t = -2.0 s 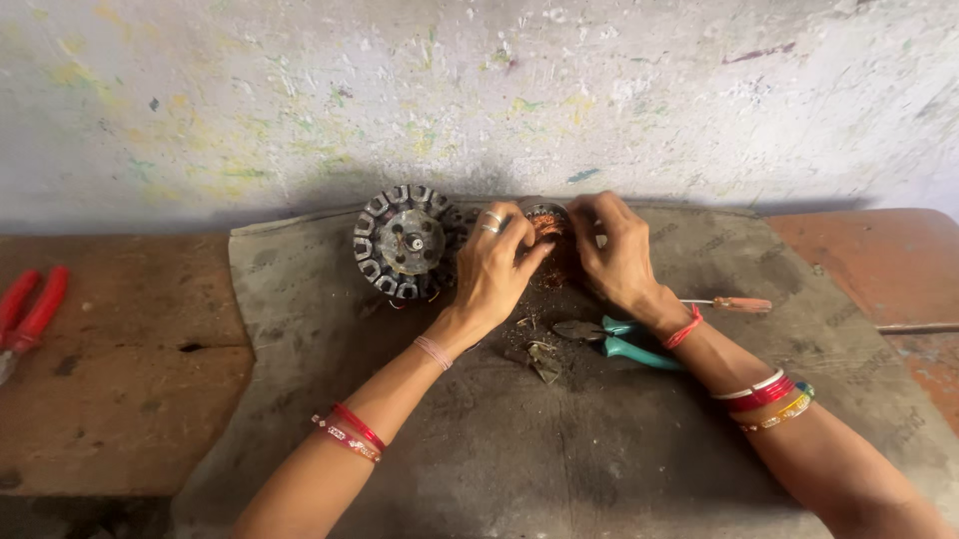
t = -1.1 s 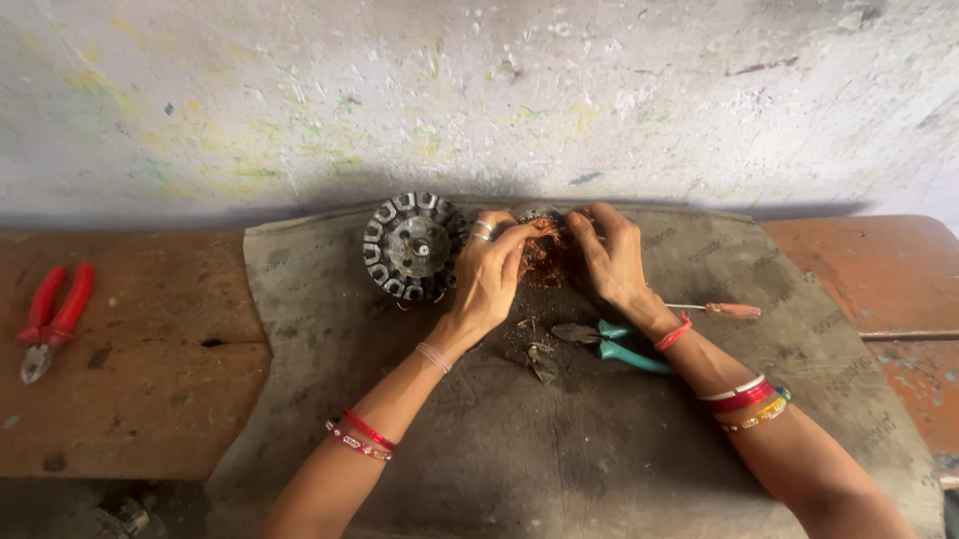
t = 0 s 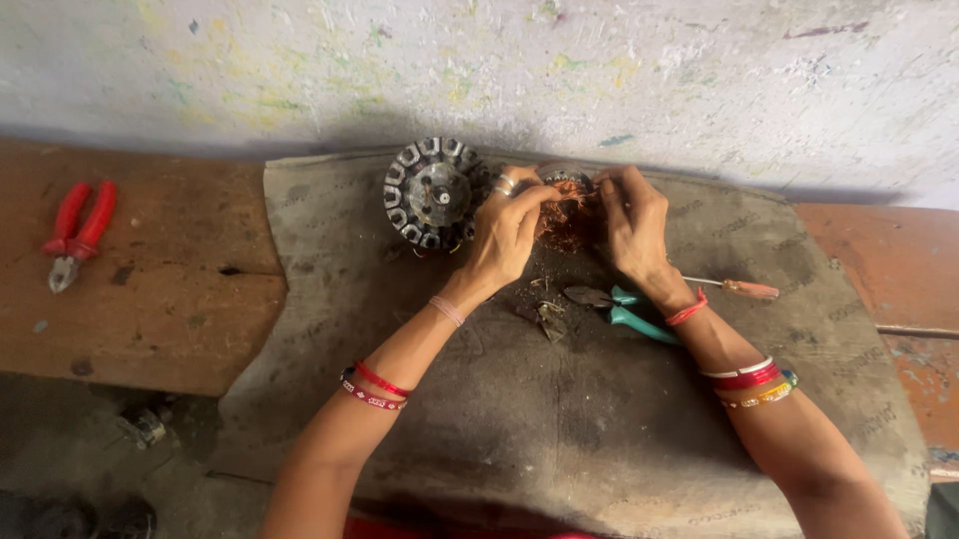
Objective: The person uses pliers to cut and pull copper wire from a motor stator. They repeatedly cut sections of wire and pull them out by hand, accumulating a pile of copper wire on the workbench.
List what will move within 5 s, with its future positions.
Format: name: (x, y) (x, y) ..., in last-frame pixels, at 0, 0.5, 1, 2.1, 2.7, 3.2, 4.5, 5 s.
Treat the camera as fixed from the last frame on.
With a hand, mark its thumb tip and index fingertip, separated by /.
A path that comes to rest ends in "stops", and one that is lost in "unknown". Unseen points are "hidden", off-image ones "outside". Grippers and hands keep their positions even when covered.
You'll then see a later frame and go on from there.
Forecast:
left hand: (532, 201)/(550, 198) (557, 216)/(543, 215) (518, 192)/(531, 191) (556, 229)/(560, 198) (557, 224)/(553, 220) (560, 233)/(555, 201) (567, 218)/(543, 163) (555, 220)/(545, 165)
right hand: (607, 181)/(601, 182) (596, 189)/(598, 192) (614, 187)/(608, 182) (578, 231)/(591, 192) (577, 223)/(586, 189) (615, 216)/(605, 180) (582, 211)/(587, 165) (568, 217)/(583, 168)

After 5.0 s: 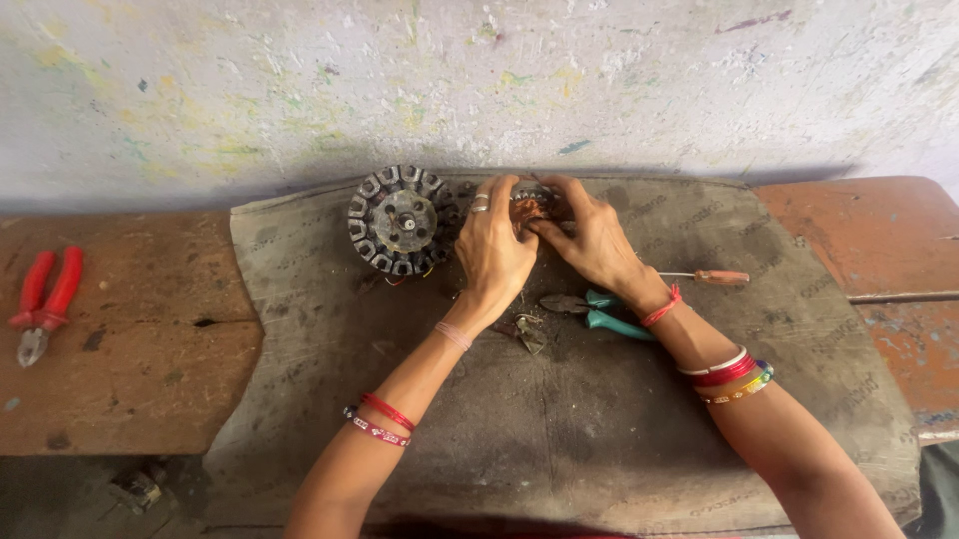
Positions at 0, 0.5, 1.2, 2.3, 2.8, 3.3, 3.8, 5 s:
left hand: (525, 230)/(508, 177) (528, 224)/(514, 166) (535, 237)/(534, 193) (544, 236)/(529, 213) (536, 216)/(509, 174) (533, 220)/(515, 175) (536, 240)/(527, 180) (547, 249)/(525, 178)
right hand: (537, 226)/(546, 177) (547, 220)/(553, 180) (556, 224)/(563, 183) (568, 201)/(572, 182) (557, 209)/(544, 182) (553, 211)/(544, 183) (546, 233)/(542, 183) (662, 339)/(612, 277)

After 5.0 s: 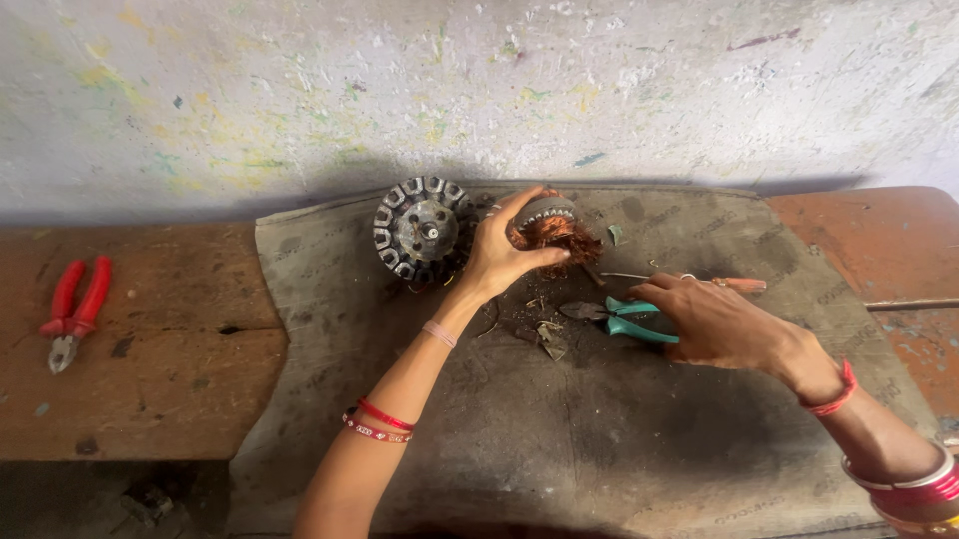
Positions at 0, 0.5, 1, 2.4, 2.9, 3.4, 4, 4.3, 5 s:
teal-handled pliers: (614, 317) (619, 288) (608, 266) (601, 270) (590, 280) (592, 279) (592, 275) (593, 275) (629, 277)
right hand: (678, 347)/(627, 286) (636, 303)/(632, 296) (612, 280)/(628, 304) (603, 315)/(595, 305) (573, 321)/(583, 317) (581, 326)/(579, 322) (573, 315)/(598, 311) (578, 309)/(599, 310) (611, 286)/(637, 257)

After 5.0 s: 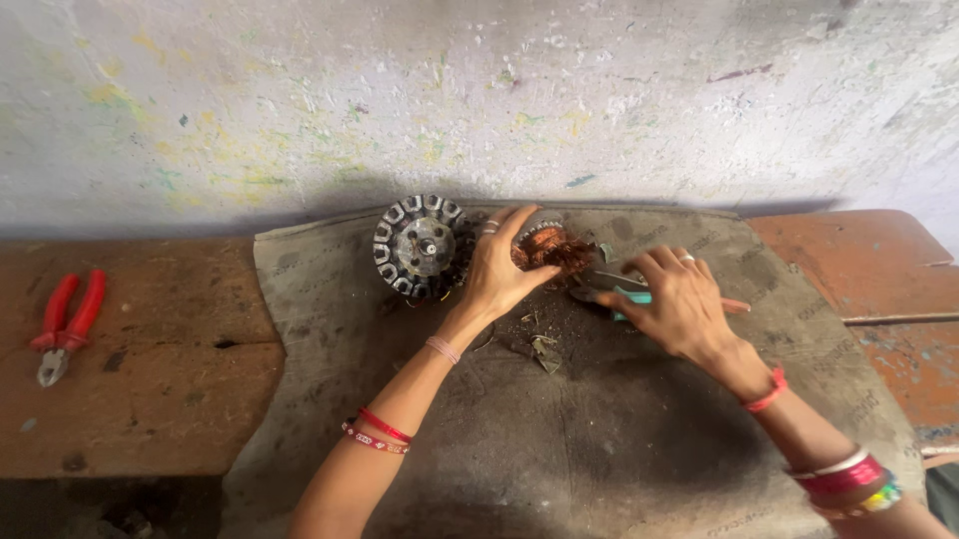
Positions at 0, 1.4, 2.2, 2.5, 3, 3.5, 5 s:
teal-handled pliers: (622, 292) (654, 308) stops
left hand: (557, 273)/(533, 209) (542, 251)/(540, 246) (550, 250)/(529, 251) (538, 245)/(525, 252) (530, 247)/(522, 251) (514, 240)/(512, 244) (530, 256)/(545, 250)
right hand: (604, 301)/(629, 273) (564, 253)/(563, 237) (559, 251)/(570, 228) (560, 249)/(569, 231) (564, 250)/(568, 226) (597, 223)/(613, 212) (592, 225)/(585, 216)

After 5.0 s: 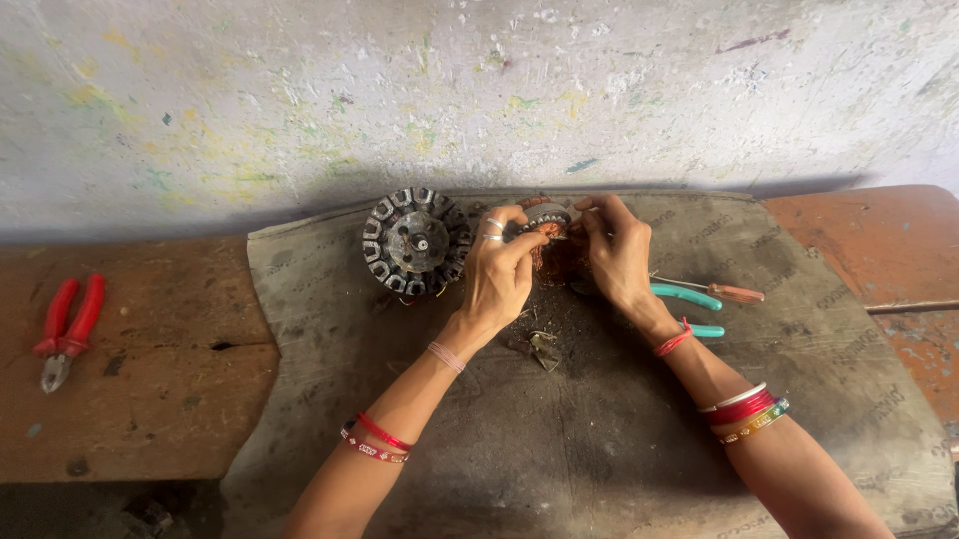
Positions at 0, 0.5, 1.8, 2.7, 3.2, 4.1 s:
teal-handled pliers: (653, 305) (653, 305) (622, 289) (596, 272) (587, 287) (583, 285)
left hand: (525, 248)/(540, 241) (532, 239)/(529, 238) (540, 263)/(531, 205) (545, 274)/(537, 205) (545, 268)/(529, 206) (548, 271)/(529, 204)
right hand: (590, 213)/(583, 203) (604, 200)/(601, 205) (630, 294)/(649, 308) (618, 293)/(610, 305) (599, 302)/(606, 321) (594, 299)/(598, 304)

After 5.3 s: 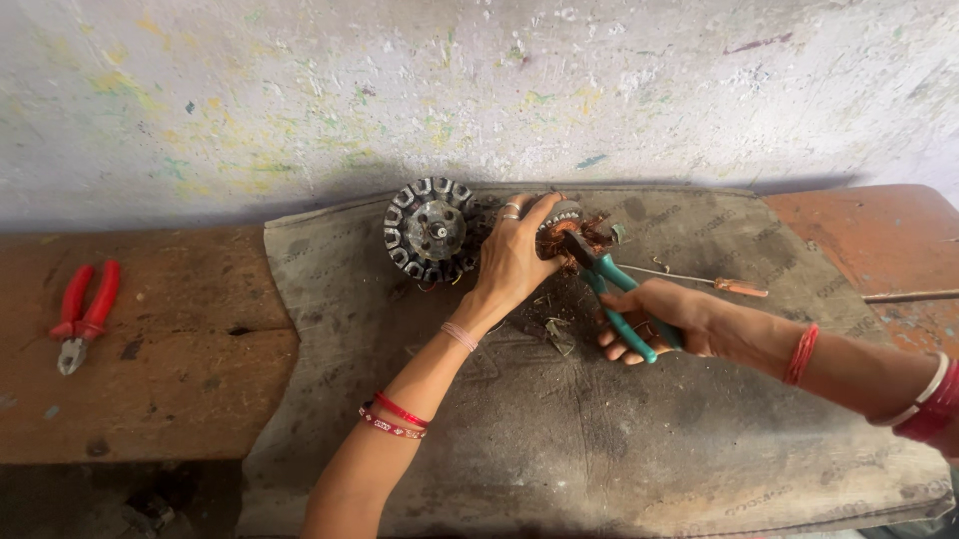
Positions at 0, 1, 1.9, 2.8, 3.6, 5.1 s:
teal-handled pliers: (602, 273) (617, 267) (664, 290) stops
left hand: (564, 261)/(556, 195) (563, 260)/(559, 194) (560, 238)/(555, 222) (558, 235)/(559, 219) (537, 216)/(536, 217) (551, 222)/(551, 195)
right hand: (608, 299)/(605, 317) (624, 303)/(647, 303) (579, 207)/(578, 196) (582, 212)/(584, 197) (592, 208)/(591, 196) (576, 224)/(586, 171)

